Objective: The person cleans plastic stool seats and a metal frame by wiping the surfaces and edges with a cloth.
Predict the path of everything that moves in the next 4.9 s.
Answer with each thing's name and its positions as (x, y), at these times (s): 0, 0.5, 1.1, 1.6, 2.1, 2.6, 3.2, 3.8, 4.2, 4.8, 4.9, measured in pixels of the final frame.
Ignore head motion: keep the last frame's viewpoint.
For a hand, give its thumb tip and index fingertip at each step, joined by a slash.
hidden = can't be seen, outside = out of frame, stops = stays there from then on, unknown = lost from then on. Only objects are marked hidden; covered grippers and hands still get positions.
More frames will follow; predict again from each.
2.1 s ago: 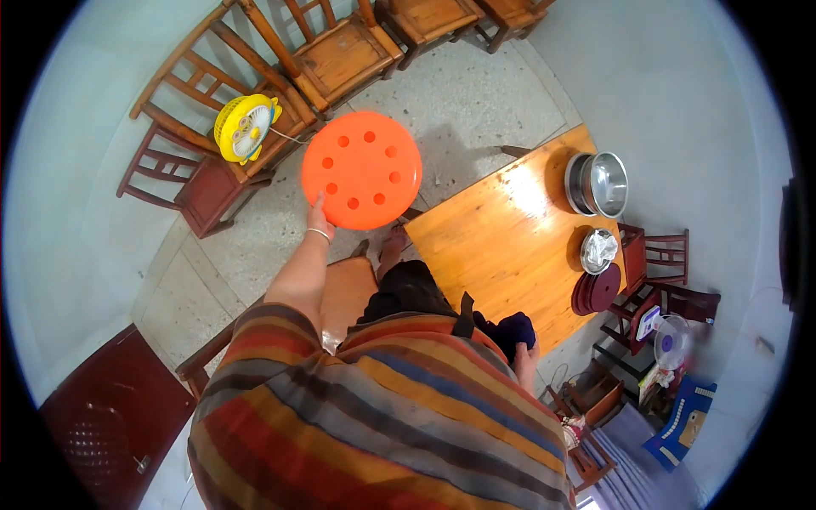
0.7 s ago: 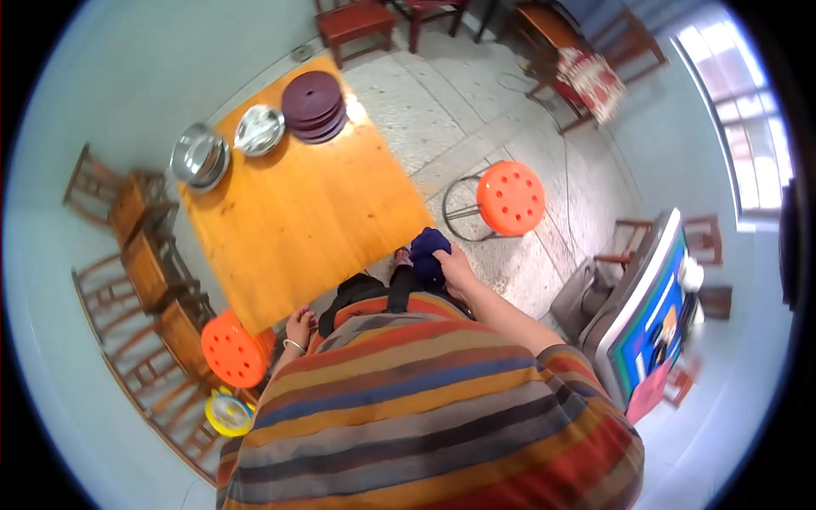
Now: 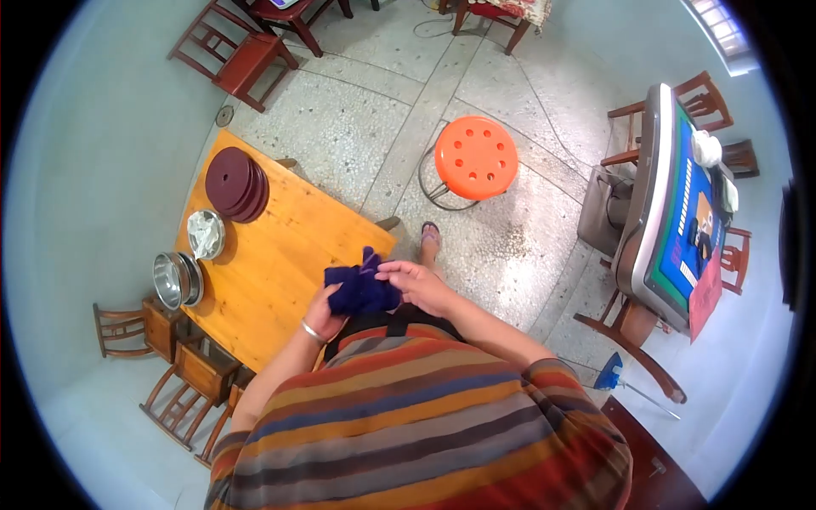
orange plastic stool with metal legs: (476, 158) (477, 154) (482, 147) (478, 71) (173, 310) (189, 343) (189, 336) stops
dark purple cloth: (361, 287) (359, 305) (367, 309) (322, 345) (261, 393) (230, 448) (203, 499) (226, 481) (227, 424) (176, 363) (199, 424)
left hand: (339, 283)/(354, 274) (339, 310)/(349, 307) (345, 317)/(355, 315) (302, 352)/(314, 344) (251, 403)/(254, 390) (223, 455)/(218, 437) (168, 489)/(165, 486) (185, 480)/(182, 457) (254, 491)/(209, 478) (190, 395)/(198, 375) (190, 393)/(197, 374)
right hand: (392, 278)/(380, 267) (487, 186)/(484, 192) (499, 180)/(489, 183) (549, 103)/(534, 83) (195, 346)/(192, 291) (223, 367)/(214, 336) (249, 466)/(204, 438) (230, 460)/(221, 428) (217, 441)/(193, 380) (190, 363)/(160, 358) (216, 423)/(190, 428)

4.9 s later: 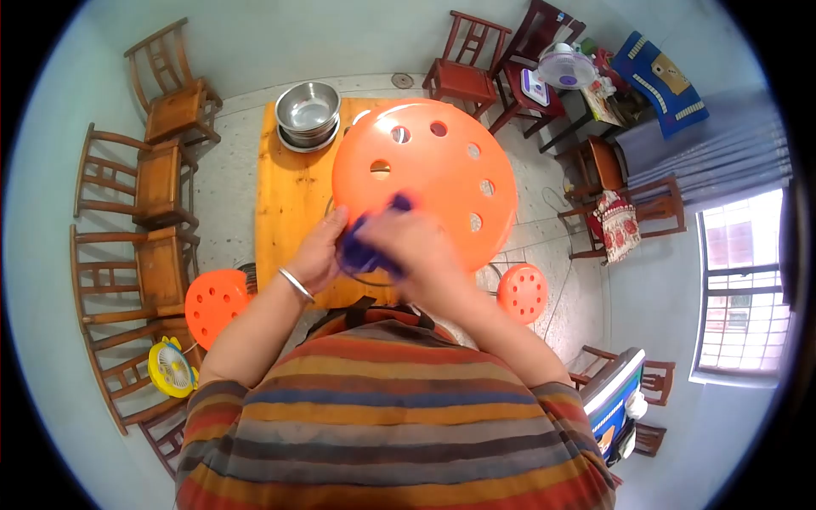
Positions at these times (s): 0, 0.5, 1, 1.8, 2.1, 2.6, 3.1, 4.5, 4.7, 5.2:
dark purple cloth: (370, 244) (441, 168) (418, 146) (435, 273) (369, 259) (561, 288) (420, 259) (508, 293) (501, 275) (446, 252)
left hand: (344, 205)/(371, 205) (332, 190)/(356, 189) (335, 193)/(357, 193) (328, 191)/(356, 195) (329, 191)/(357, 194) (327, 187)/(353, 190) (357, 208)/(361, 194) (409, 280)/(421, 271) (406, 277)/(413, 272) (395, 245)/(401, 221)
right hand: (387, 266)/(364, 234) (442, 197)/(447, 155) (433, 174)/(423, 139) (466, 296)/(438, 280) (387, 293)/(363, 283) (562, 281)/(569, 265) (429, 286)/(422, 261) (541, 290)/(523, 264) (539, 274)/(532, 270) (449, 268)/(453, 252)

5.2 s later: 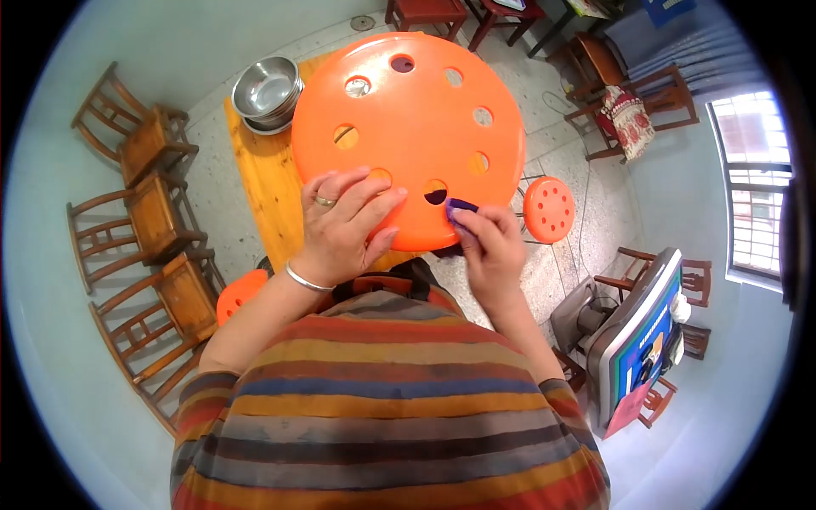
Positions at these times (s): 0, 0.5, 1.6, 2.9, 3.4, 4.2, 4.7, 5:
dark purple cloth: (459, 213) (444, 250) (473, 245) (466, 239) (605, 287) (511, 247) (494, 113) (463, 53)
left hand: (397, 225)/(396, 194) (401, 225)/(403, 193) (396, 232)/(404, 198) (393, 227)/(400, 195) (491, 308)/(531, 237) (448, 193)/(456, 165) (421, 190)/(427, 151) (414, 181)/(420, 148)
right hand: (467, 230)/(468, 213) (474, 254)/(451, 223) (502, 237)/(482, 207) (484, 239)/(458, 216) (719, 289)/(721, 244) (508, 263)/(543, 216) (506, 136)/(510, 108) (478, 76)/(475, 54)

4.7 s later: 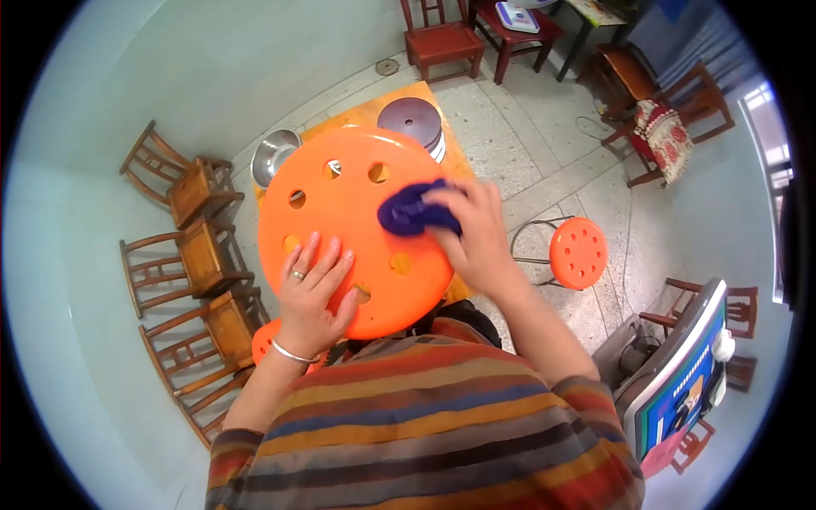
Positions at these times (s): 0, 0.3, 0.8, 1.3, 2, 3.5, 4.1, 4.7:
orange plastic stool with metal legs: (361, 231) (362, 232) (360, 231) (346, 232) (356, 253) stops
dark purple cloth: (414, 210) (380, 149) (384, 126) (392, 224) (445, 257) (450, 192) (461, 225) (460, 224)
left hand: (349, 291)/(350, 257) (342, 283)/(346, 254) (345, 285)/(347, 258) (280, 269)/(252, 252) (284, 227)/(257, 209) stops
right hand: (433, 231)/(430, 203) (401, 169)/(395, 145) (397, 125)/(391, 122) (435, 186)/(400, 190) (446, 294)/(435, 269) (447, 208)/(451, 186) (461, 234)/(438, 202) (460, 234)/(443, 200)

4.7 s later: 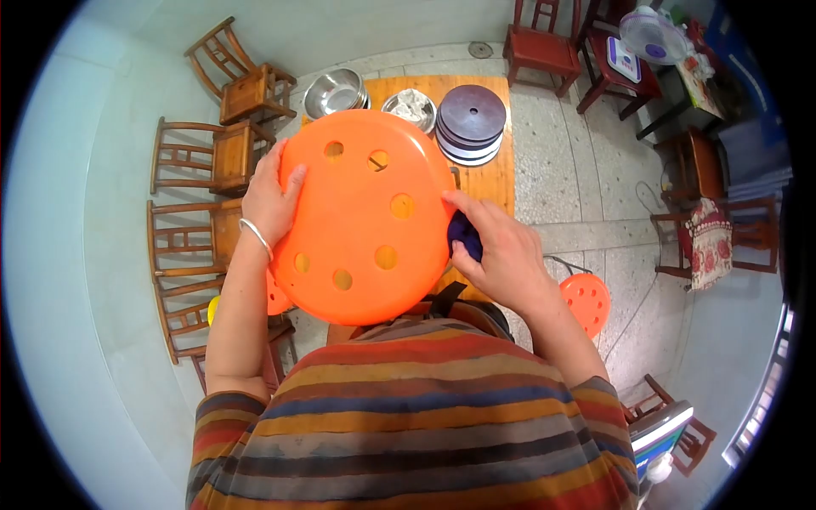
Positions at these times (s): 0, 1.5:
dark purple cloth: (463, 236) (446, 284)
right hand: (459, 246)/(457, 205) (447, 276)/(457, 261)

